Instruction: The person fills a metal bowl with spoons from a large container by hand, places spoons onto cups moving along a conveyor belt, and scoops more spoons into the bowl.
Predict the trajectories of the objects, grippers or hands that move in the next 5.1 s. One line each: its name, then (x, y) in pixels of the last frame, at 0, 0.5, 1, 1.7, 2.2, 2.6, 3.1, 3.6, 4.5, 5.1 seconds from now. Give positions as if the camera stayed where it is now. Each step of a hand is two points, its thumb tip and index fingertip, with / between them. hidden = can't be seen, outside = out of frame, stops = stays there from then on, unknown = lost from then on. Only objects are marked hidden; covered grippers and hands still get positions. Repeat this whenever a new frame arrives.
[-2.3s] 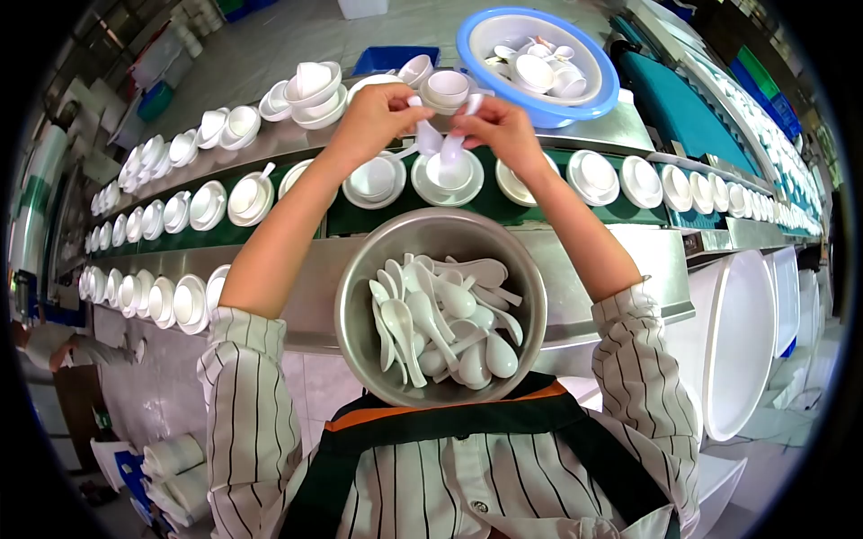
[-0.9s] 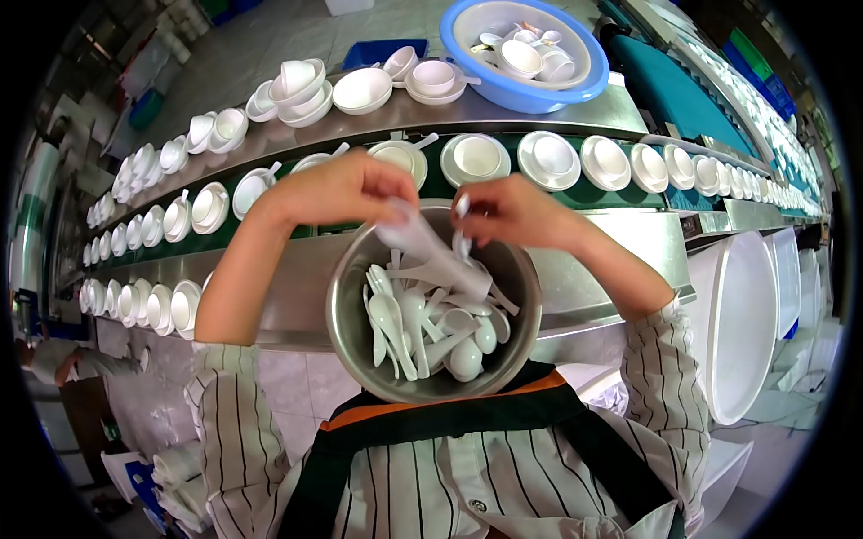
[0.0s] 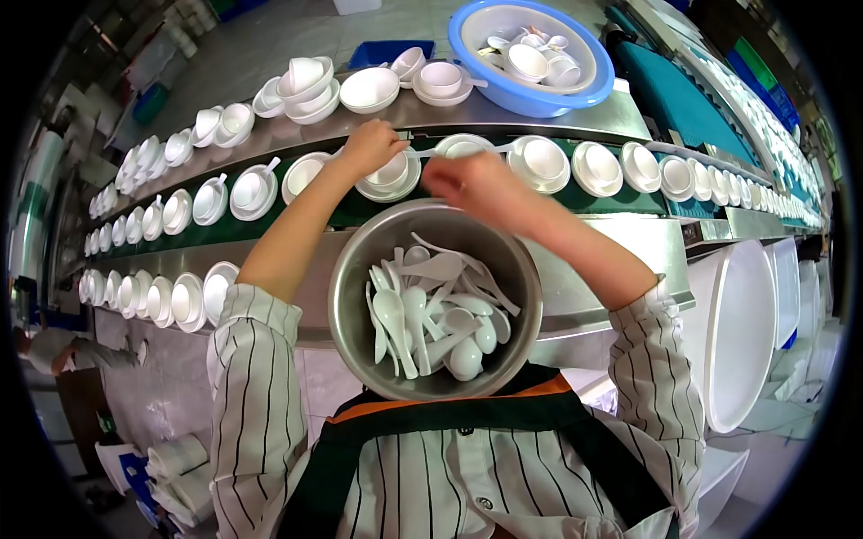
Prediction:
white soup spoon: (415, 154) (364, 159) (364, 159) (364, 159) hidden hidden hidden hidden hidden hidden
white soup spoon: hidden (467, 120) (483, 140) (404, 148) (404, 148) hidden hidden hidden hidden hidden
white soup spoon: hidden hidden (433, 235) (480, 151) (480, 151) (480, 151) hidden hidden hidden hidden
white soup spoon: hidden hidden hidden hidden (411, 241) (435, 113) (420, 141) (420, 141) hidden hidden
white soup spoon: hidden hidden hidden hidden hidden hidden (473, 274) (466, 199) (425, 157) (425, 157)
white soup spoon: hidden hidden hidden hidden hidden hidden hidden (367, 304) (346, 148) (277, 159)
white soup spoon: hidden hidden hidden hidden hidden hidden hidden hidden (441, 248) (422, 121)
left hand: (403, 146)/(393, 147) (414, 268)/(424, 245) (439, 227)/(438, 206) (430, 270)/(443, 265) (397, 220)/(405, 212) (406, 123)/(405, 118) (381, 146)/(384, 141) (383, 295)/(386, 288) (323, 148)/(324, 145) (378, 298)/(384, 292)
right hand: (435, 189)/(433, 178) (485, 111)/(484, 108) (479, 150)/(482, 126) (501, 143)/(493, 120) (574, 145)/(565, 138) (531, 151)/(523, 139) (493, 286)/(484, 271) (497, 194)/(494, 183) (464, 267)/(456, 260) (446, 115)/(447, 112)

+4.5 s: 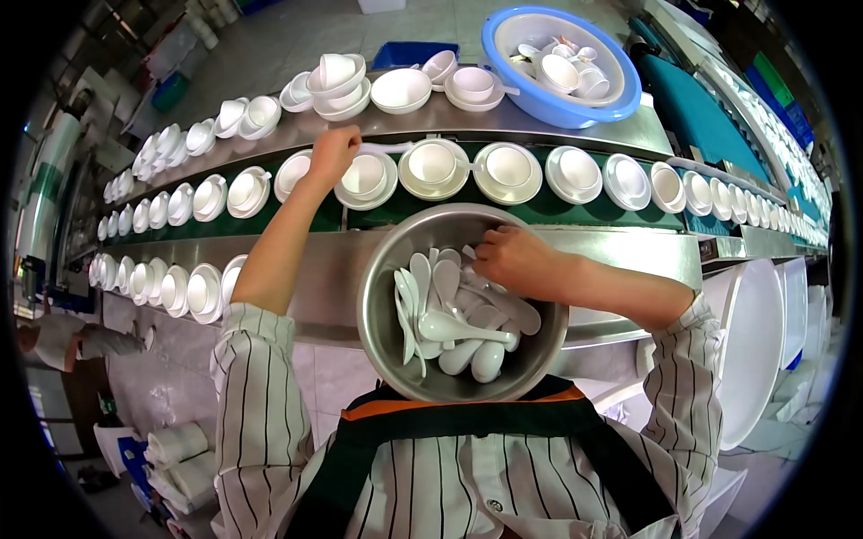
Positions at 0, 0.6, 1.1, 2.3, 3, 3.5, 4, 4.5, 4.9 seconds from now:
white soup spoon: (383, 147) (329, 152) (329, 152) hidden hidden hidden hidden hidden hidden
white soup spoon: (472, 253) (462, 125) (450, 148) hidden hidden hidden hidden hidden hidden
white soup spoon: hidden hidden (411, 333) (377, 111) hidden hidden hidden hidden hidden
white soup spoon: hidden hidden hidden hidden (392, 126) (369, 160) (320, 162) hidden hidden
white soup spoon: hidden hidden hidden hidden (485, 255) (428, 143) hidden hidden hidden
white soup spoon: hidden hidden hidden hidden hidden hidden hidden (335, 155) (386, 138)
left hand: (354, 146)/(355, 142) (408, 300)/(415, 294) (400, 335)/(406, 323) (374, 125)/(374, 116) (386, 141)/(380, 134) (358, 169)/(350, 153) (440, 328)/(439, 321) (338, 151)/(338, 148) (378, 146)/(378, 141)
right hand: (494, 273)/(486, 265) (487, 121)/(487, 119) (481, 166)/(478, 149) (486, 247)/(479, 228) (485, 264)/(485, 246) (430, 143)/(432, 143) (382, 130)/(384, 127) (436, 231)/(438, 221) (474, 180)/(470, 167)

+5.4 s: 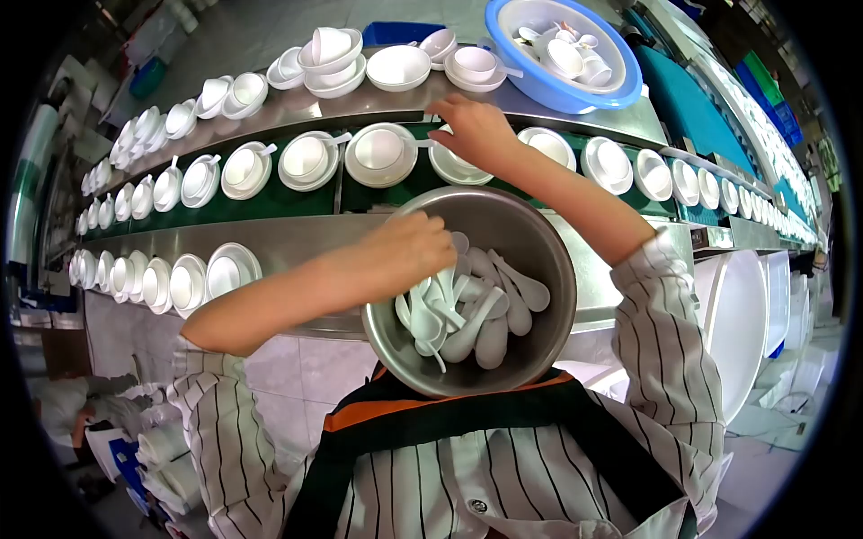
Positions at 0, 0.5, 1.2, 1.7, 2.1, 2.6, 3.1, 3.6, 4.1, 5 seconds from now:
white soup spoon: hidden (462, 126) (406, 123) (406, 123) hidden hidden hidden hidden hidden hidden
white soup spoon: hidden (492, 299) (473, 132) (435, 132) (435, 132) hidden hidden hidden hidden hidden
white soup spoon: hidden hidden hidden (470, 252) (449, 96) hidden hidden hidden hidden hidden
white soup spoon: hidden hidden hidden hidden (500, 231) (494, 109) (446, 129) (446, 129) hidden hidden
white soup spoon: hidden hidden hidden hidden (430, 311) (430, 311) (430, 311) (461, 326) (392, 101) (341, 141)
white soup spoon: hidden hidden hidden hidden hidden hidden hidden hidden (514, 100) (424, 137)
left hand: (426, 268)/(434, 261) (419, 118)/(418, 112) (421, 169)/(407, 168) (455, 277)/(461, 258) (459, 82)/(452, 73) (451, 151)/(459, 122) (427, 137)/(417, 130) (427, 331)/(437, 324) (401, 95)/(395, 91) (467, 321)/(461, 307)
right hand: (430, 133)/(435, 119) (515, 291)/(509, 280) (481, 136)/(475, 122) (512, 286)/(503, 278) (525, 250)/(521, 239) (504, 109)/(502, 103) (484, 145)/(477, 128) (504, 265)/(493, 253) (535, 104)/(533, 94) (493, 221)/(481, 213)

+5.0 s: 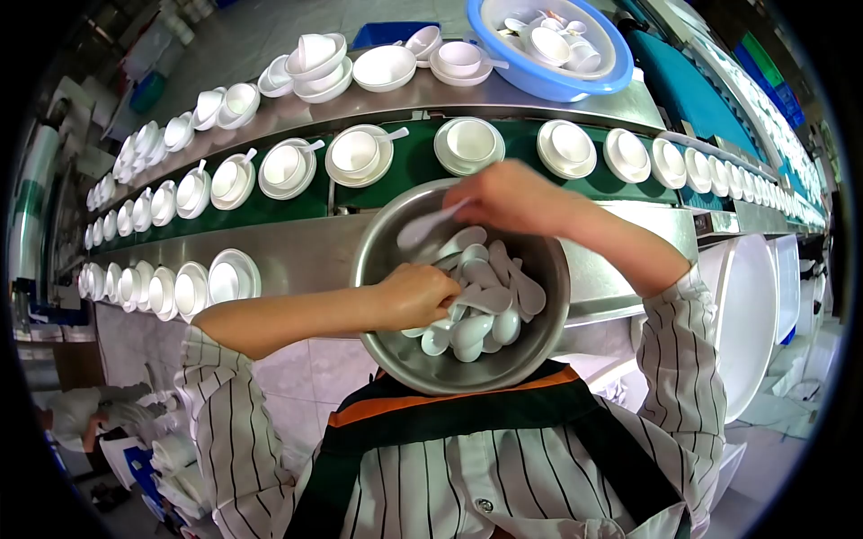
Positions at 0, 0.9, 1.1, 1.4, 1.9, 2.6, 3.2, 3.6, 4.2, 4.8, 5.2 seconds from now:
white soup spoon: (429, 225) (383, 138) hidden hidden hidden hidden hidden hidden hidden hidden hidden
white soup spoon: hidden (431, 301) (397, 139) (385, 110) (356, 136) (356, 136) hidden hidden hidden hidden hidden
white soup spoon: hidden hidden (454, 191) (494, 106) (449, 149) hidden hidden hidden hidden hidden hidden
white soup spoon: hidden hidden hidden hidden (453, 244) (436, 131) hidden hidden hidden hidden hidden
white soup spoon: hidden hidden hidden hidden hidden (404, 192) (442, 103) (421, 114) (377, 142) hidden hidden
white soup spoon: hidden hidden hidden hidden hidden (407, 273) (399, 292) (481, 116) (456, 129) hidden hidden
white soup spoon: hidden hidden hidden hidden hidden hidden hidden hidden (451, 283) (442, 107) (353, 137)
white soup spoon: hidden hidden hidden hidden hidden hidden hidden hidden hidden (497, 140) (445, 137)
left hand: (449, 317)/(443, 303) (431, 305)/(436, 293) (371, 123)/(371, 123) (387, 103)/(387, 99) (419, 289)/(426, 274) (379, 160)/(385, 149) (451, 92)/(448, 86) (459, 137)/(454, 128) (434, 279)/(429, 267) (440, 110)/(439, 104) (462, 195)/(464, 176)
right hand: (467, 215)/(455, 207) (445, 252)/(438, 248) (461, 186)/(452, 178) (504, 99)/(499, 99) (457, 252)/(444, 237) (443, 130)/(439, 122) (427, 270)/(421, 260) (501, 116)/(498, 110) (477, 273)/(474, 263) (496, 135)/(479, 105) (485, 117)/(479, 109)

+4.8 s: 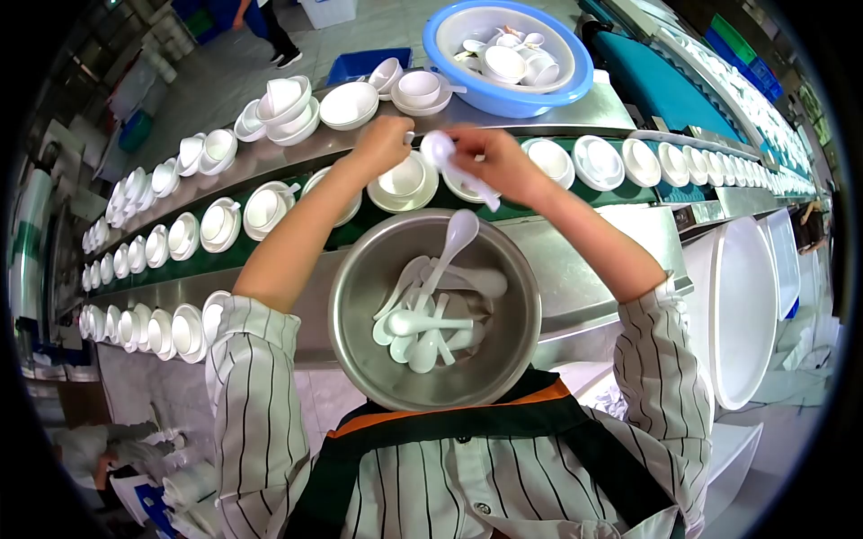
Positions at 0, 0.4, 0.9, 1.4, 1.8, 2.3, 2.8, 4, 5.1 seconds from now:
white soup spoon: (407, 139) (321, 178) hidden hidden hidden hidden hidden hidden hidden
white soup spoon: (456, 166) (407, 169) (407, 169) hidden hidden hidden hidden hidden hidden
white soup spoon: hidden hidden (404, 270) (439, 141) (411, 156) (411, 156) (411, 156) hidden hidden
white soup spoon: hidden hidden (429, 338) (349, 173) (396, 178) (433, 140) (398, 170) hidden hidden
white soup spoon: hidden hidden hidden hidden (462, 274) (487, 191) (459, 138) hidden hidden
white soup spoon: hidden hidden hidden hidden hidden hidden hidden (430, 144) (341, 176)
white soup spoon: hidden hidden hidden hidden hidden (473, 279) (473, 279) (468, 206) (416, 163)
white soup spoon: hidden hidden hidden hidden hidden (478, 338) (478, 338) (478, 338) (485, 371)
left hand: (406, 142)/(405, 136) (427, 222)/(427, 204) (415, 352)/(423, 329) (352, 161)/(362, 168) (399, 170)/(402, 175) (439, 156)/(422, 149) (432, 325)/(443, 312) (425, 155)/(418, 148) (443, 333)/(442, 315)
right hand: (456, 161)/(437, 134) (448, 144)/(443, 136) (428, 285)/(423, 266) (438, 141)/(440, 138) (476, 298)/(477, 281) (494, 195)/(483, 178) (464, 143)/(461, 124) (496, 209)/(485, 194) (502, 352)/(493, 348)

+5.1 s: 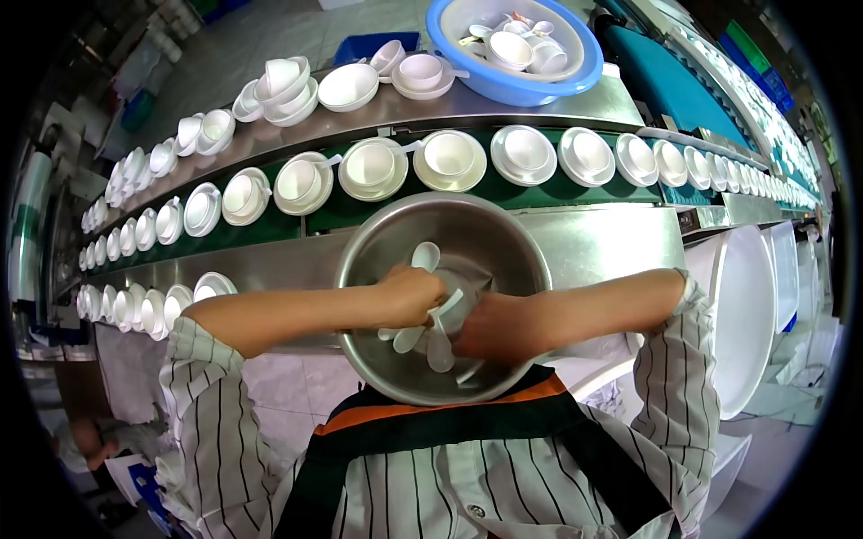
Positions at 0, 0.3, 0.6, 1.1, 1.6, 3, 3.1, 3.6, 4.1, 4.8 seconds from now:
round metal bowl: (445, 299) (445, 299) (445, 299) (445, 299) (445, 299) (445, 299) (445, 299) (445, 299) (440, 306) (541, 423)
white soup spoon: (468, 371) (438, 135) (410, 124) hidden hidden hidden hidden hidden hidden hidden
white soup spoon: hidden (445, 249) (365, 164) (346, 139) (352, 113) (266, 169) (266, 169) hidden hidden hidden
white soup spoon: hidden (450, 264) (362, 160) (400, 112) (391, 143) hidden hidden hidden hidden hidden
white soup spoon: hidden hidden (414, 275) (414, 275) (399, 297) (430, 144) (430, 144) (430, 144) hidden hidden
white soup spoon: (438, 344) (438, 344) (438, 344) (438, 344) (438, 344) (439, 301) (446, 306) (370, 104) hidden hidden
left hand: (428, 327)/(428, 307) (440, 279)/(446, 263) (368, 146)/(376, 140) (348, 122)/(358, 120) (357, 100)/(354, 109) (418, 329)/(418, 307) (420, 339)/(414, 316) (352, 97)/(364, 98) (374, 142)/(396, 125) (564, 424)/(571, 413)
right hand: (487, 351)/(478, 346) (447, 140)/(435, 132) (400, 128)/(400, 124) (425, 103)/(420, 98) (394, 284)/(380, 270) (440, 118)/(439, 108) (435, 123)/(432, 111) (532, 172)/(523, 164) (528, 268)/(546, 235) (574, 458)/(570, 452)

